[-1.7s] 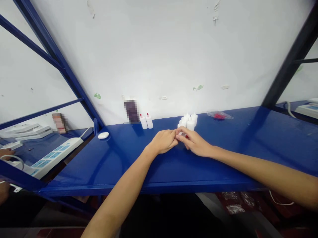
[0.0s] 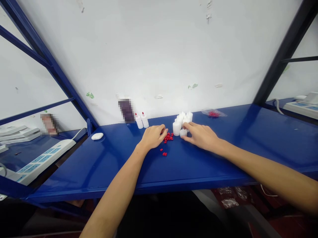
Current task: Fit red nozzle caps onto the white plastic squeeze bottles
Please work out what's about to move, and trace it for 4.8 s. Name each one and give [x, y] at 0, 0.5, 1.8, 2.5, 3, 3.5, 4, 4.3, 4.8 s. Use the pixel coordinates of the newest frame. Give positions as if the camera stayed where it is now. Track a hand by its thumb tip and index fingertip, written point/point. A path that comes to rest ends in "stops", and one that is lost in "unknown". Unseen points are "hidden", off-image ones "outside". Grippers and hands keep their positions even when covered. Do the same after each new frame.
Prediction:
white squeeze bottle without cap: [183, 133] [193, 146] [183, 134] [184, 131] stops
left hand: [167, 130]/[164, 133] [183, 142]/[185, 138] [178, 138]/[174, 137] [167, 135]/[161, 140] [166, 133]/[162, 138] [172, 134]/[175, 135] [170, 133]/[170, 134] [170, 133]/[171, 134] [168, 128]/[163, 134]
right hand: [183, 136]/[185, 131] [183, 126]/[177, 125] [173, 143]/[179, 138] [186, 131]/[180, 122] [184, 132]/[181, 120] [183, 132]/[183, 126] [184, 131]/[183, 122] [186, 128]/[184, 125] [184, 123]/[187, 125]

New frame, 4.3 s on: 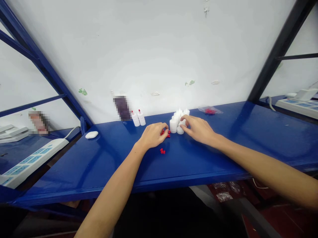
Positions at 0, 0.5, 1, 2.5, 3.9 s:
white squeeze bottle without cap: [181, 128] [182, 128] [182, 128] [179, 133] [181, 136]
left hand: [167, 131]/[168, 132] [165, 125]/[160, 131] [160, 119]/[154, 127] [177, 137]/[177, 136] [163, 128]/[160, 131]
right hand: [182, 125]/[181, 122] [181, 120]/[184, 122] [186, 122]/[183, 121] [173, 136]/[170, 127] [170, 138]/[178, 139]

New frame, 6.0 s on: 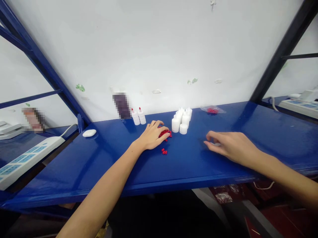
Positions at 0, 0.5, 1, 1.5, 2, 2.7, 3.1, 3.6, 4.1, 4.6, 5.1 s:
white squeeze bottle without cap: [222, 145] [218, 139] [211, 144] [193, 119] [186, 116] [188, 147] [176, 132] [173, 131] [185, 128] stops
left hand: [170, 134]/[170, 132] [182, 156]/[180, 140] [167, 127]/[168, 124] [172, 139]/[173, 128] [166, 129]/[170, 124] [180, 145]/[179, 144] [168, 133]/[167, 133] [170, 133]/[164, 134] [162, 129]/[160, 129] [173, 144]/[163, 144] [171, 136]/[164, 139]
right hand: [206, 143]/[211, 143] [210, 139]/[208, 141] [204, 148]/[203, 147] [194, 117]/[193, 119] [183, 112]/[180, 110] [174, 115]/[166, 120] [174, 137]/[170, 128] [165, 137]/[167, 134] [174, 131]/[180, 133] [187, 123]/[182, 114] [184, 121]/[180, 114]

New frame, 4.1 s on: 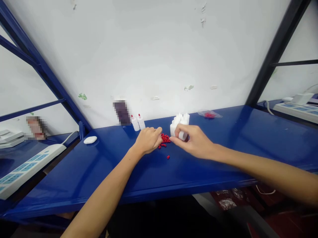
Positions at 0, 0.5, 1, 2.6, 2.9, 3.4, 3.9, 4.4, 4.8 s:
white squeeze bottle with red cap: [141, 123] [141, 123] [141, 123] [145, 115] [176, 124] [186, 149] [182, 153] [178, 148] [177, 143]
left hand: [161, 135]/[159, 135] [172, 150]/[162, 150] [170, 141]/[164, 144] [137, 123]/[136, 132] [163, 159]/[152, 160] [172, 163]/[156, 161] [161, 136]/[153, 141] [158, 134]/[157, 136] [166, 130]/[165, 131]
right hand: [172, 138]/[178, 139] [184, 128]/[179, 120] [181, 127]/[177, 120] [142, 111]/[140, 114] [171, 126]/[171, 127] [182, 151]/[182, 151] [180, 155]/[175, 153] [172, 153]/[169, 147] [175, 146]/[174, 144]

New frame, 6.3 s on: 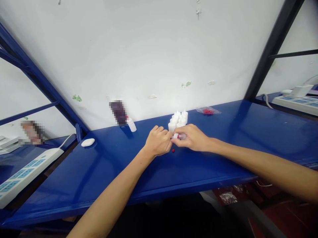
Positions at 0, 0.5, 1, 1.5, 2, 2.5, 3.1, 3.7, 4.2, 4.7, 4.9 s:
left hand: [169, 138]/[165, 140] [163, 138]/[165, 136] [162, 137]/[164, 137] [161, 137]/[163, 137] [166, 142]/[169, 137] [167, 139]/[169, 136] [173, 142]/[169, 139] [172, 140]/[169, 140] [173, 142]/[170, 141] [174, 138]/[170, 138] [174, 136]/[171, 138]
right hand: [172, 141]/[180, 142] [173, 146]/[175, 137] [174, 143]/[179, 140] [175, 144]/[173, 142] [181, 144]/[172, 139] [176, 141]/[171, 136] [172, 143]/[171, 134] [173, 141]/[175, 136] [173, 141]/[176, 137] [172, 138]/[176, 134] [172, 136]/[175, 133]

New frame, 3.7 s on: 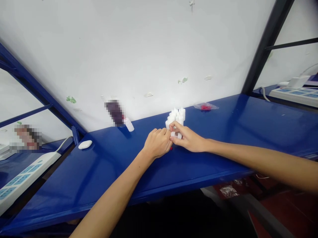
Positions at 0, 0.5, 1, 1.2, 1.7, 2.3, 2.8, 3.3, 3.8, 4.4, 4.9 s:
white squeeze bottle with red cap: [178, 136] [178, 135] [178, 134] [179, 133] [184, 124] [180, 131] [178, 134] [180, 130] [179, 130] [180, 137] [179, 135]
left hand: [170, 138]/[167, 138] [171, 140]/[168, 139] [171, 136]/[168, 136] [172, 134]/[169, 136] [148, 132]/[152, 131] [161, 136]/[161, 135] [162, 131]/[161, 138] [160, 126]/[161, 126] [165, 129]/[168, 127] [159, 128]/[160, 135] [161, 134]/[164, 133]
right hand: [171, 139]/[172, 134] [170, 139]/[174, 135] [169, 136]/[173, 132] [169, 134]/[172, 131] [175, 125]/[176, 120] [171, 138]/[174, 131] [170, 141]/[170, 133] [171, 133]/[168, 123] [175, 133]/[168, 124] [177, 138]/[170, 138] [178, 139]/[165, 134]

